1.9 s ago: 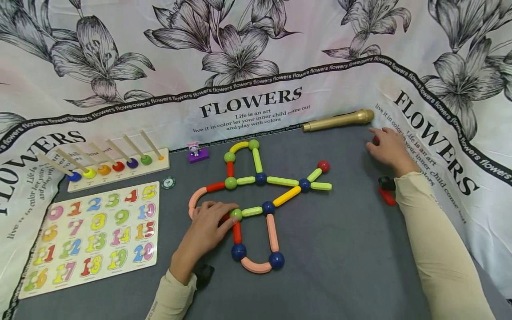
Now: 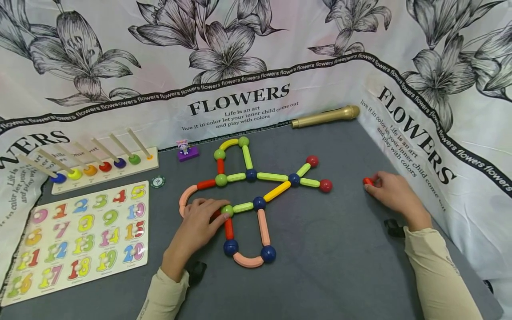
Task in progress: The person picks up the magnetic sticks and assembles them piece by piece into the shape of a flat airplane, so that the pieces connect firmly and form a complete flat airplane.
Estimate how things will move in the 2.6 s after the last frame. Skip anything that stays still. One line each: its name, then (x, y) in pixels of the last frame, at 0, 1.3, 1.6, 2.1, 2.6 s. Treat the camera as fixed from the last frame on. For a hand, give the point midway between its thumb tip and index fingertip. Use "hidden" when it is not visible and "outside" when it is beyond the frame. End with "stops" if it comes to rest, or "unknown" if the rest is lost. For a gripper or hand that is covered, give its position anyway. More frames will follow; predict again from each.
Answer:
short red magnetic stick: (370, 182) (320, 174) (320, 175) stops
right hand: (368, 183) (321, 173) (321, 174) stops

